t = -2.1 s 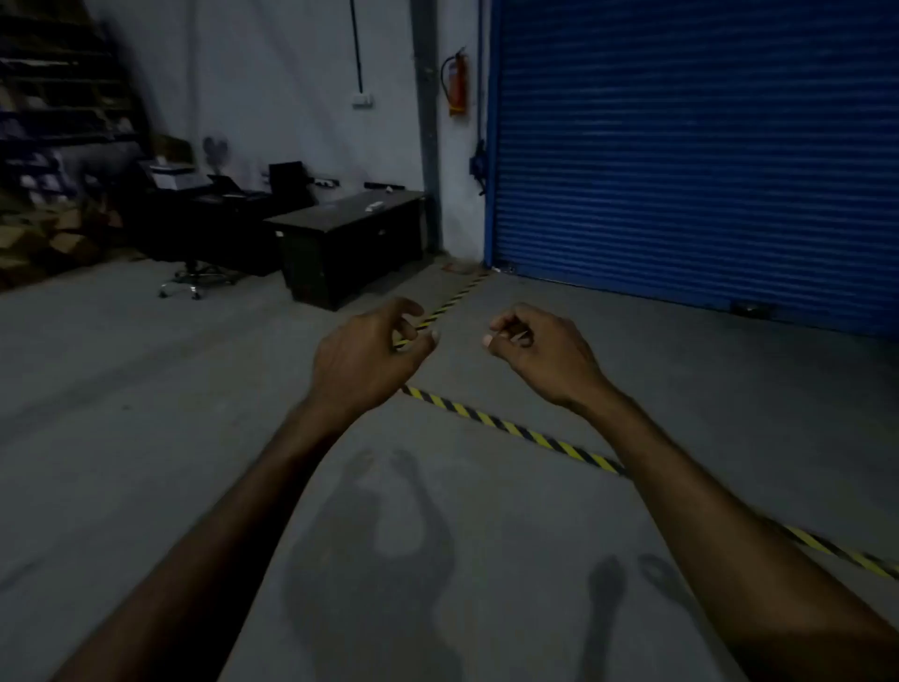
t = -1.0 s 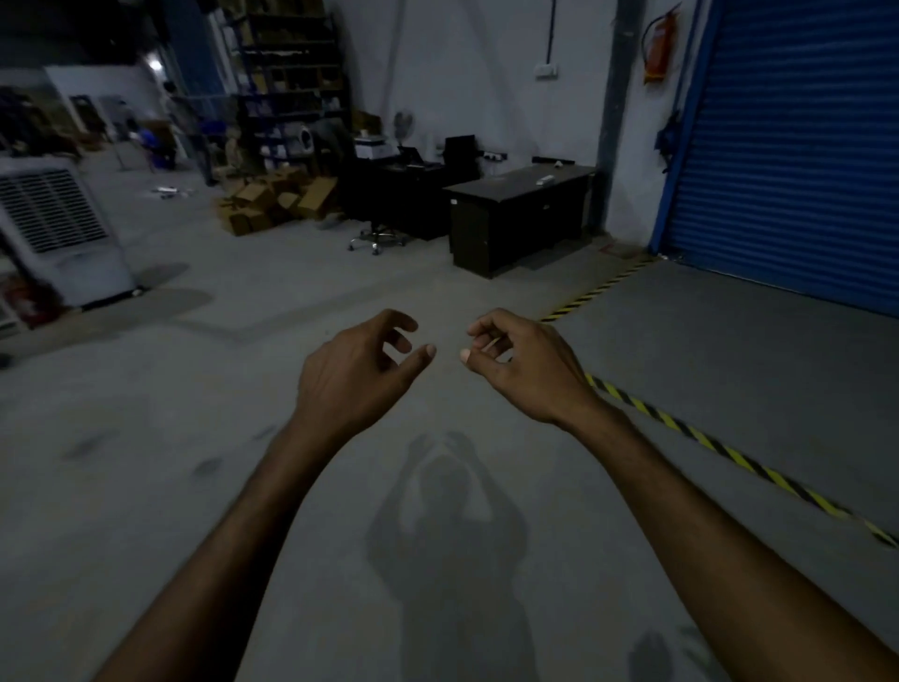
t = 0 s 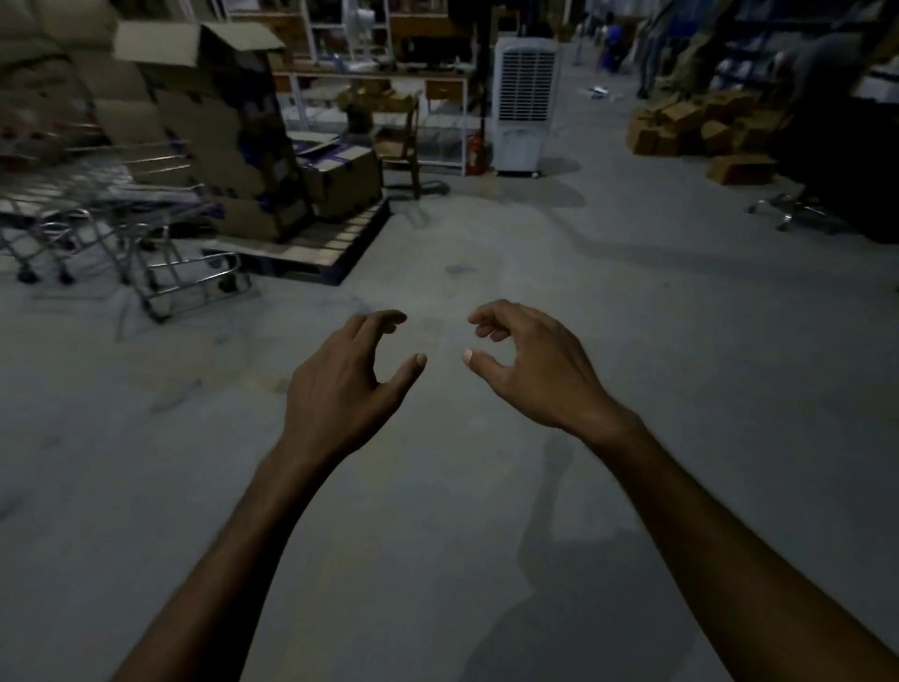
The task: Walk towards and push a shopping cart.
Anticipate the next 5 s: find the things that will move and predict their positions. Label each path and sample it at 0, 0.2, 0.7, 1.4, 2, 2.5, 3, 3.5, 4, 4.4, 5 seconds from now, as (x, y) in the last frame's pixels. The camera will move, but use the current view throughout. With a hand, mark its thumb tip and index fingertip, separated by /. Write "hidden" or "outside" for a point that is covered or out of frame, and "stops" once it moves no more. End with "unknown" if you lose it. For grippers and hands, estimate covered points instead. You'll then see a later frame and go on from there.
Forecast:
wire shopping cart with red corners and chrome handle: (176, 239) (176, 239) (176, 239) (176, 239) (176, 239) (176, 239) (176, 239) (176, 239) (176, 239) (176, 239) (33, 141)
left hand: (414, 351)/(391, 310) (310, 334)/(291, 295) (160, 287)/(139, 257) (115, 215)/(84, 180) (18, 177)/outside outside outside outside outside outside outside
right hand: (453, 351)/(460, 319) (348, 331)/(354, 299) (199, 285)/(203, 260) (142, 202)/(143, 184) (41, 169)/(48, 159) outside/(2, 138) outside/(2, 141) outside outside outside outside

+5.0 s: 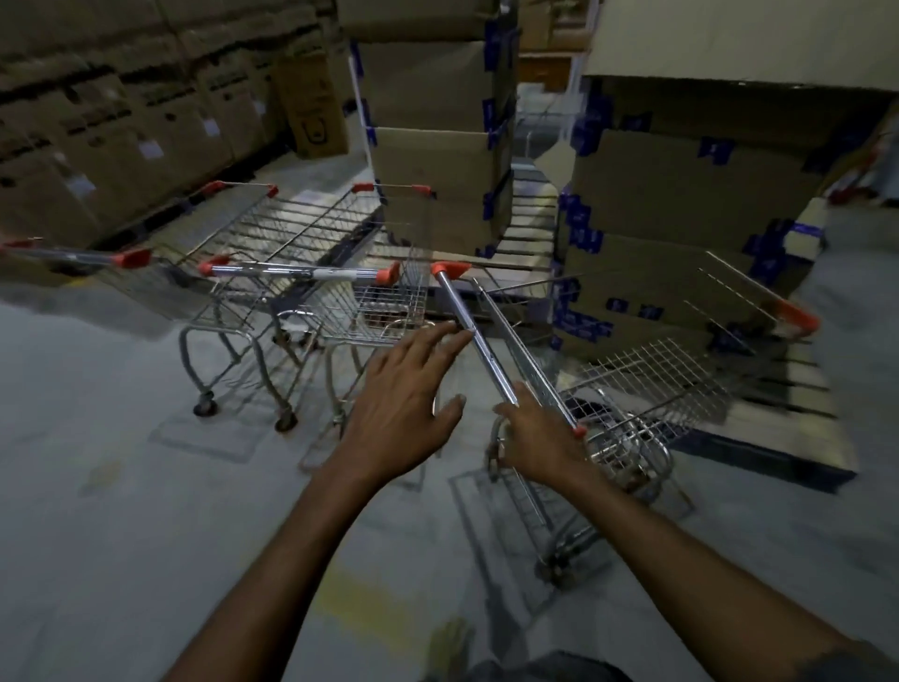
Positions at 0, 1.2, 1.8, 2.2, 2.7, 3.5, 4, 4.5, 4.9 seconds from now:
wire shopping cart with red corners and chrome handle: (632, 394) (666, 396) (695, 429) (732, 468) (874, 640) outside outside outside hidden
left hand: (459, 396)/(464, 328) (574, 509)/(605, 441) (663, 582)/(705, 542) (666, 636)/(662, 601) outside outside outside unknown
right hand: (506, 441)/(496, 409) (596, 514)/(646, 467) (760, 608)/(803, 613) outside outside outside unknown

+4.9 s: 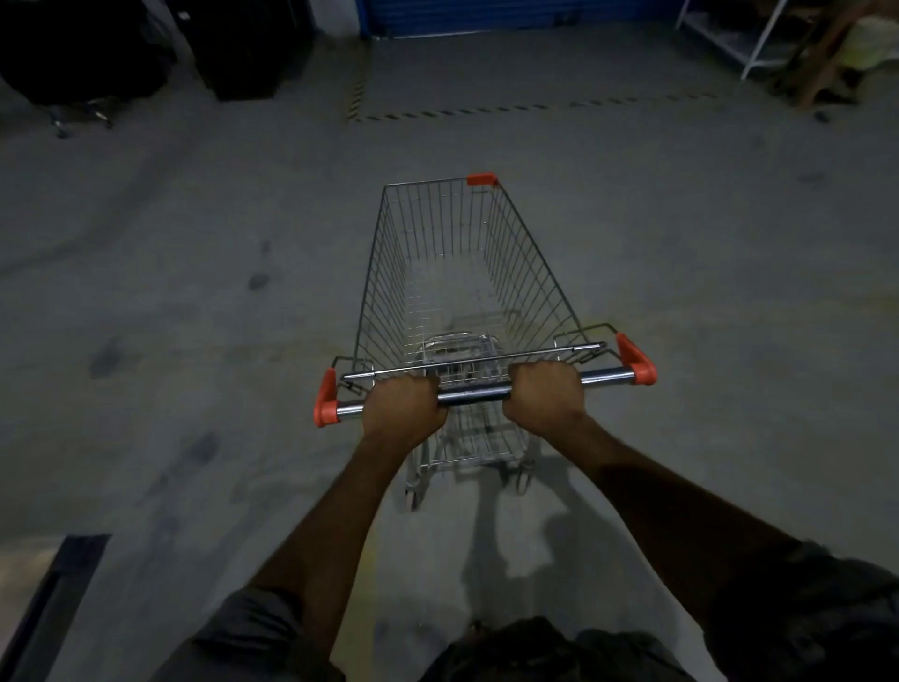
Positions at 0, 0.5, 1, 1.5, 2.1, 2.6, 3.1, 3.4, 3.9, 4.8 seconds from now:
wire shopping cart with red corners and chrome handle: (457, 298) (489, 226) (515, 160) (511, 120) (505, 78) (499, 49) (493, 29) (487, 15) (479, 1) outside
left hand: (440, 405)/(422, 397) (467, 304)/(457, 298) (505, 222)/(490, 211) (508, 173)/(501, 153) (502, 122)/(494, 105) (498, 87)/(492, 70) (492, 59)/(486, 47) (485, 47)/(480, 35) (476, 29)/(472, 19) (463, 2)/outside
right hand: (516, 394)/(522, 389) (534, 299)/(540, 298) (545, 222)/(546, 211) (545, 167)/(546, 168) (527, 109)/(525, 99) (516, 78)/(517, 67) (510, 52)/(509, 45) (503, 33)/(502, 31) (491, 15)/(492, 13) outside

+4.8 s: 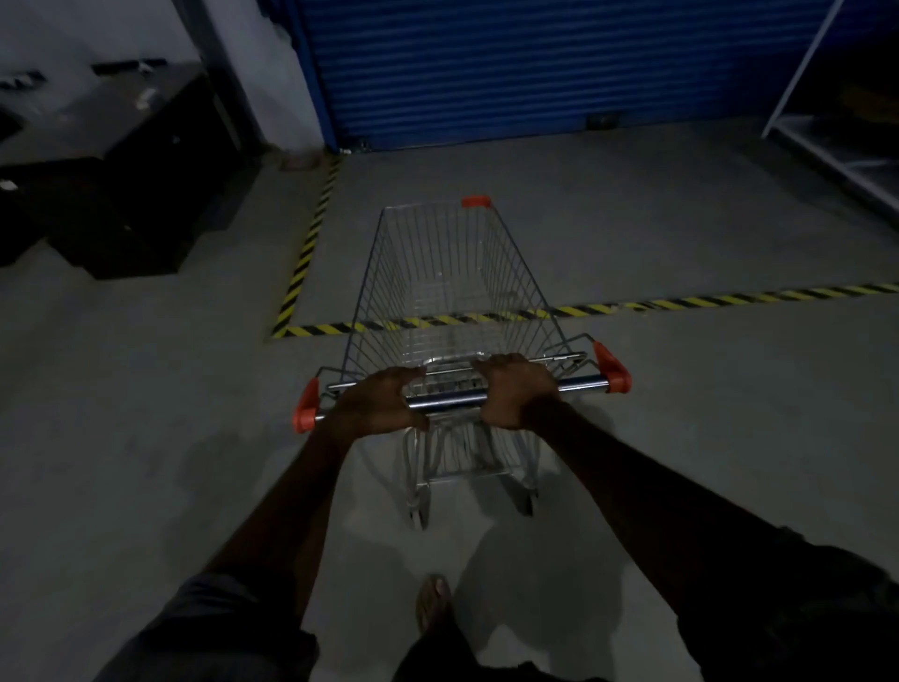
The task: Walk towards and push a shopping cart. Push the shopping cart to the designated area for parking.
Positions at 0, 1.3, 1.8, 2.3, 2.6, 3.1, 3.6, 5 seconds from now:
wire shopping cart with red corners and chrome handle: (447, 307) (390, 150) (376, 112) (379, 99) (379, 99) (379, 99) (379, 99) hidden
left hand: (433, 428)/(424, 367) (380, 204)/(378, 182) (380, 148)/(374, 119) (408, 148)/(411, 124) (408, 149)/(412, 127) (415, 147)/(414, 124) (450, 147)/(455, 131) (612, 417)/(676, 408)
right hand: (474, 412)/(476, 357) (412, 194)/(408, 173) (403, 167)/(403, 131) (427, 157)/(436, 130) (426, 158)/(435, 133) (434, 160)/(441, 135) (466, 163)/(479, 143) (598, 488)/(648, 509)

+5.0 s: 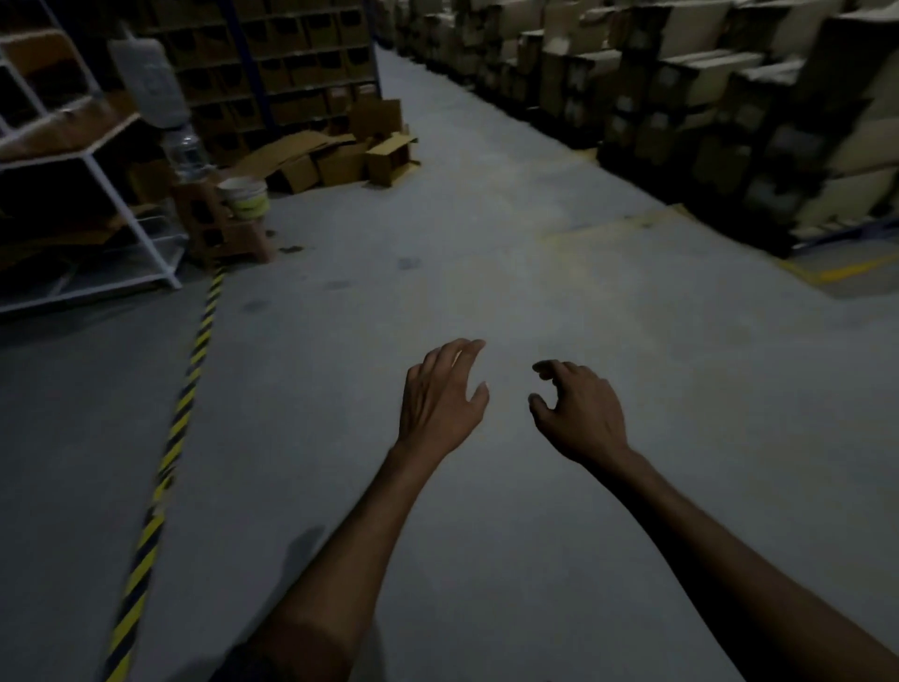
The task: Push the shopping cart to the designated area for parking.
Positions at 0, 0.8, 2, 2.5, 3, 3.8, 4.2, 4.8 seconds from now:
left hand: (481, 383)/(477, 339) (743, 284)/(757, 256) outside outside outside outside outside outside
right hand: (533, 394)/(538, 366) (783, 318)/(801, 303) outside outside outside outside outside outside

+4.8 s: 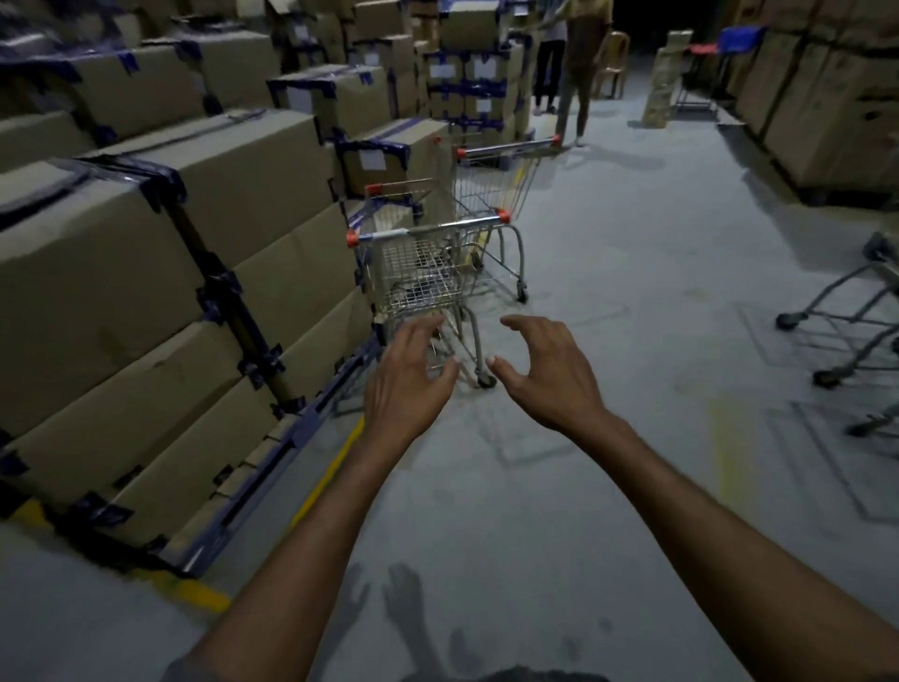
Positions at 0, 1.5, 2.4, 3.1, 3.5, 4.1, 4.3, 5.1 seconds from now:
wire shopping cart with red corners and labeled handle: (417, 274) (413, 252) (425, 283) (421, 326) (408, 372) (373, 445) (351, 484) outside
left hand: (453, 354)/(443, 315) (425, 243)/(419, 220) (452, 282)/(437, 250) (495, 356)/(469, 319) (529, 428)/(485, 384) (563, 560)/(518, 537) (595, 598)/(542, 612) outside
right hand: (492, 358)/(505, 321) (451, 242)/(442, 220) (470, 281)/(470, 278) (518, 340)/(511, 336) (553, 401)/(545, 399) (581, 542)/(544, 514) (593, 581)/(570, 552) outside

